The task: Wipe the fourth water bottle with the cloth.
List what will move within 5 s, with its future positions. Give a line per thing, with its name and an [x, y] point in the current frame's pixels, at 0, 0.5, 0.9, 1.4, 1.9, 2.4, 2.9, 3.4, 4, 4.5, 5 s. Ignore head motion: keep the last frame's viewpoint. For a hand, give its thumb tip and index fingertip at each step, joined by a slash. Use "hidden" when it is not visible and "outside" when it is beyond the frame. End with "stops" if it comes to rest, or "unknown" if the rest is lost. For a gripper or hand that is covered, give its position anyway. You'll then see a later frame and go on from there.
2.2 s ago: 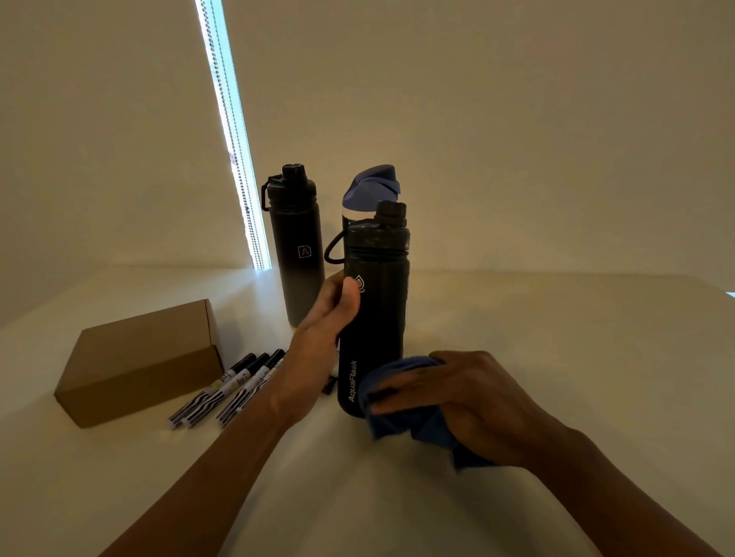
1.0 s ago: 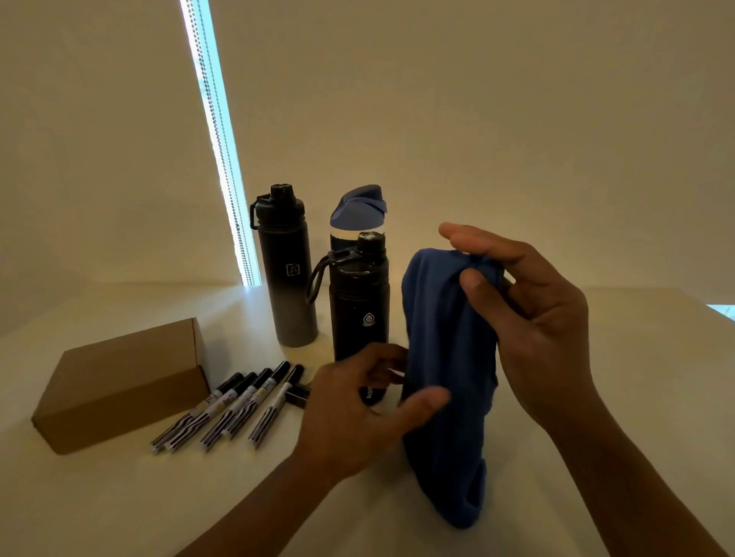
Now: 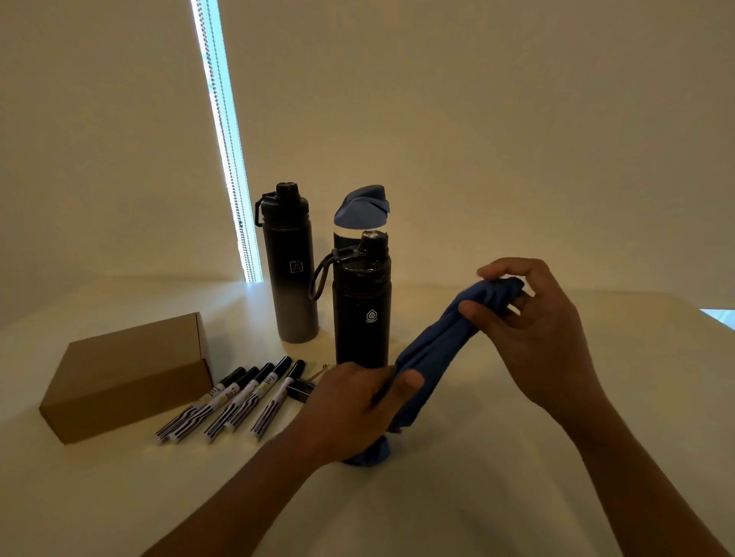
blue cloth: [427, 358] [411, 390] [417, 390] [410, 420] [428, 397] [404, 392] [411, 389] [416, 384] [423, 392] [430, 392] [428, 398]
left hand: [409, 371]/[389, 403] [327, 314]/[326, 317] [364, 355]/[353, 312] [362, 350]/[346, 319] [362, 338]/[348, 315] [380, 346]/[361, 316] [384, 351]/[361, 315] [385, 350]/[361, 305] [389, 373]/[362, 312] [386, 367]/[355, 307] [384, 370]/[351, 311]
right hand: [467, 310]/[484, 275] [425, 318]/[438, 295] [438, 318]/[456, 285] [441, 359]/[474, 342] [453, 310]/[442, 308] [412, 341]/[417, 306] [426, 324]/[423, 294] [444, 320]/[438, 284] [419, 329]/[435, 292] [458, 314]/[459, 297] [440, 324]/[442, 302]

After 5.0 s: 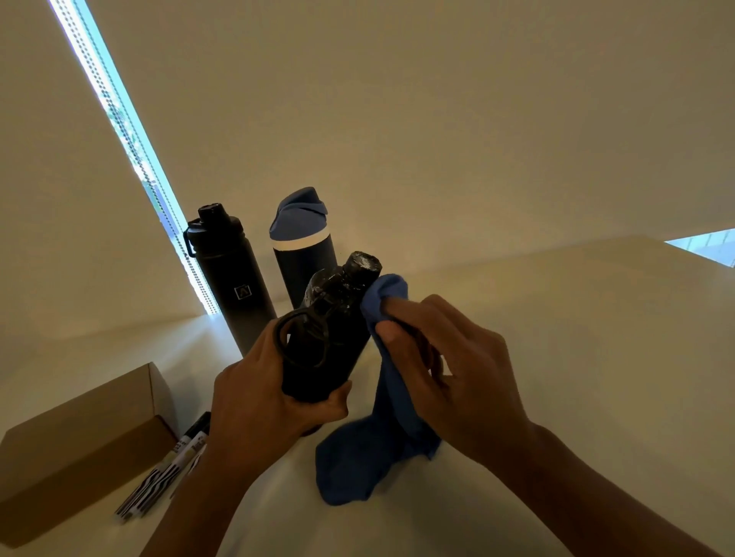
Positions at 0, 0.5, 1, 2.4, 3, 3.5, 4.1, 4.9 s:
blue cloth: [392, 413] [398, 406] [400, 399] [391, 413] stops
left hand: [347, 388]/[305, 329] [349, 384]/[308, 331] [345, 386]/[318, 333] [346, 387]/[319, 314] [350, 381]/[321, 315] [340, 375]/[313, 308] [339, 373]/[310, 308] [350, 374]/[315, 310]
right hand: [390, 329]/[390, 303] [408, 325]/[406, 302] [429, 293]/[415, 285] [393, 330]/[394, 309] [402, 322]/[397, 305] [392, 337]/[387, 319] [392, 345]/[385, 329] [400, 333]/[396, 318]

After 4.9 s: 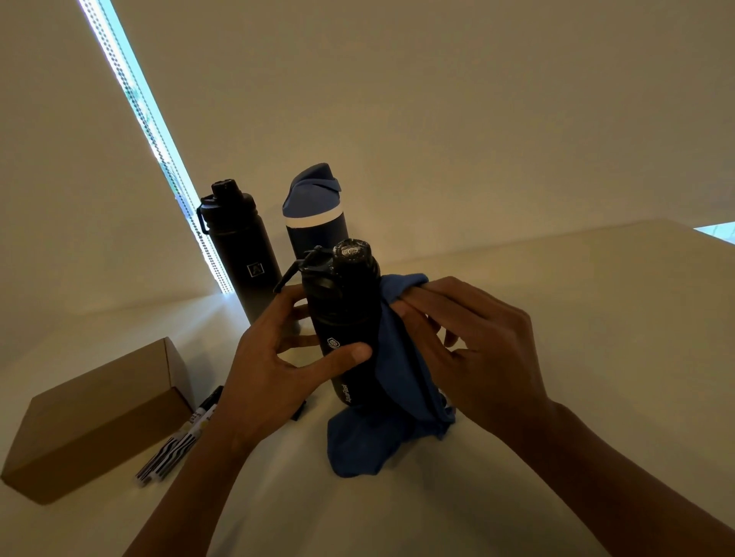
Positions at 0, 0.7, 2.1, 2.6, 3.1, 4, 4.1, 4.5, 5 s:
black AquaFlask bottle with colorful lettering: [347, 323] [345, 323] [359, 335] [359, 336] [360, 334] [352, 337] stops
blue cloth: [401, 387] [398, 395] [416, 405] [418, 417] [415, 416] [418, 419] stops
left hand: [361, 351]/[328, 287] [354, 346]/[323, 276] [335, 346]/[310, 293] [357, 358]/[341, 301] [363, 351]/[344, 292] [359, 356]/[341, 284] [361, 357]/[338, 279] [360, 355]/[339, 280] [351, 347]/[345, 289]
right hand: [413, 312]/[409, 297] [402, 321]/[396, 301] [410, 314]/[409, 291] [403, 316]/[397, 300] [410, 310]/[408, 291] [403, 326]/[409, 304] [407, 316]/[405, 295] [403, 311]/[409, 298] [411, 295]/[413, 284]

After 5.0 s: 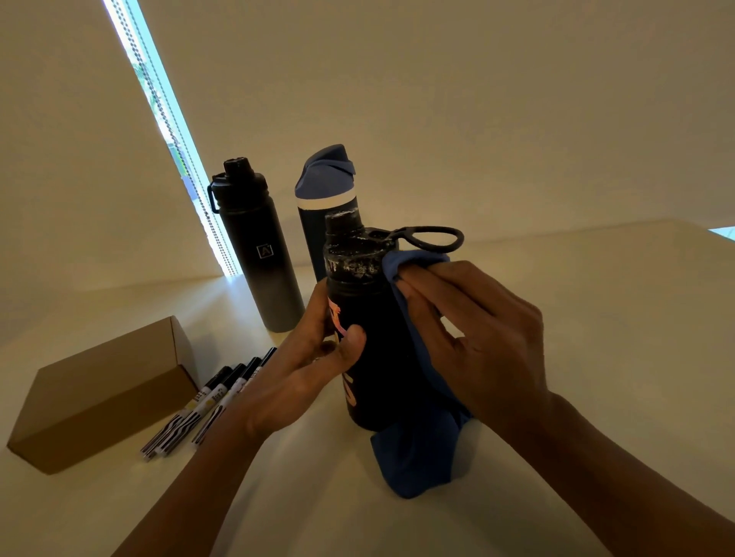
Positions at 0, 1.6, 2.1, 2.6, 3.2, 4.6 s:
left hand: [363, 331]/[359, 272] [367, 331]/[335, 267] [366, 332]/[336, 268] [358, 320]/[341, 274] [354, 329]/[342, 278] [359, 321]/[336, 270]
right hand: [428, 280]/[429, 270] [416, 316]/[416, 292] [426, 302]/[419, 277] [424, 292]/[420, 273] [425, 291]/[423, 273] [414, 291]/[411, 258]

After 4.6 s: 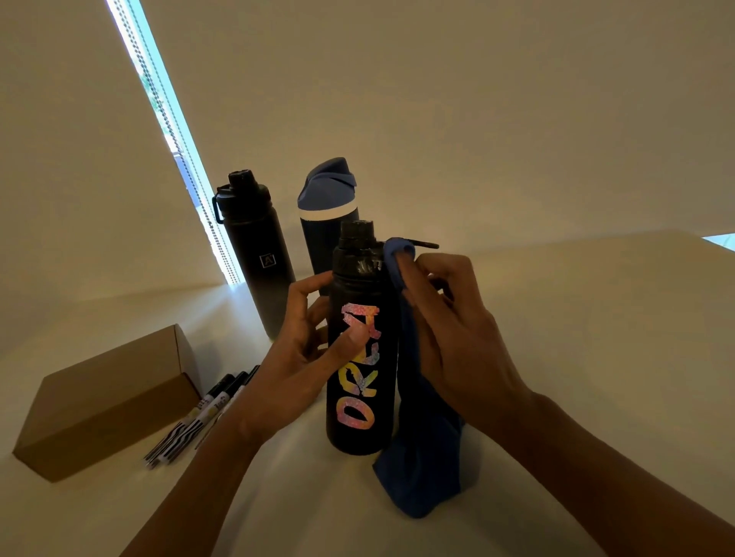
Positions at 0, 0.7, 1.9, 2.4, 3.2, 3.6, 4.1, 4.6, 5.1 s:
left hand: [359, 330]/[337, 279] [366, 334]/[342, 279] [367, 336]/[338, 280] [354, 337]/[337, 285] [384, 353]/[349, 276] [378, 364]/[354, 282] [371, 368]/[350, 286] [372, 371]/[351, 287] [371, 363]/[350, 288]
right hand: [413, 300]/[410, 268] [415, 308]/[399, 269] [394, 311]/[376, 264] [398, 332]/[385, 292] [404, 311]/[394, 274] [437, 289]/[425, 263] [440, 297]/[432, 268] [416, 301]/[406, 262] [422, 305]/[399, 262]

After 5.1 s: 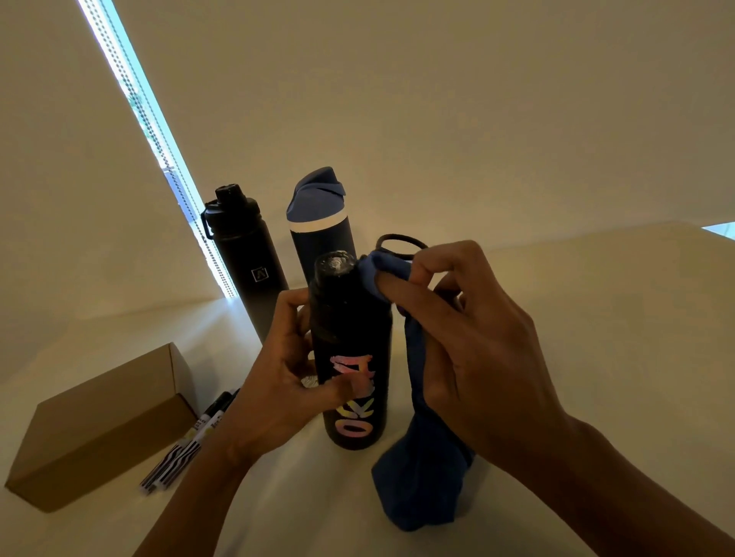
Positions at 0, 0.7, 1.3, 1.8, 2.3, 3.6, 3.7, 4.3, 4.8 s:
blue cloth: [425, 425] [410, 443] [420, 429] [419, 432] [419, 427] [428, 435] [425, 432] [412, 419] [413, 418]
left hand: [365, 379]/[340, 302] [363, 370]/[326, 294] [354, 391]/[333, 303] [364, 397]/[342, 306] [361, 392]/[343, 301] [353, 405]/[338, 315] [351, 399]/[330, 312] [353, 389]/[326, 311] [358, 385]/[330, 311]
right hand: [413, 317]/[388, 273] [398, 338]/[379, 301] [425, 324]/[393, 276] [418, 331]/[390, 296] [417, 327]/[384, 288] [403, 337]/[372, 306] [401, 337]/[375, 309] [417, 321]/[370, 287] [422, 321]/[384, 288]

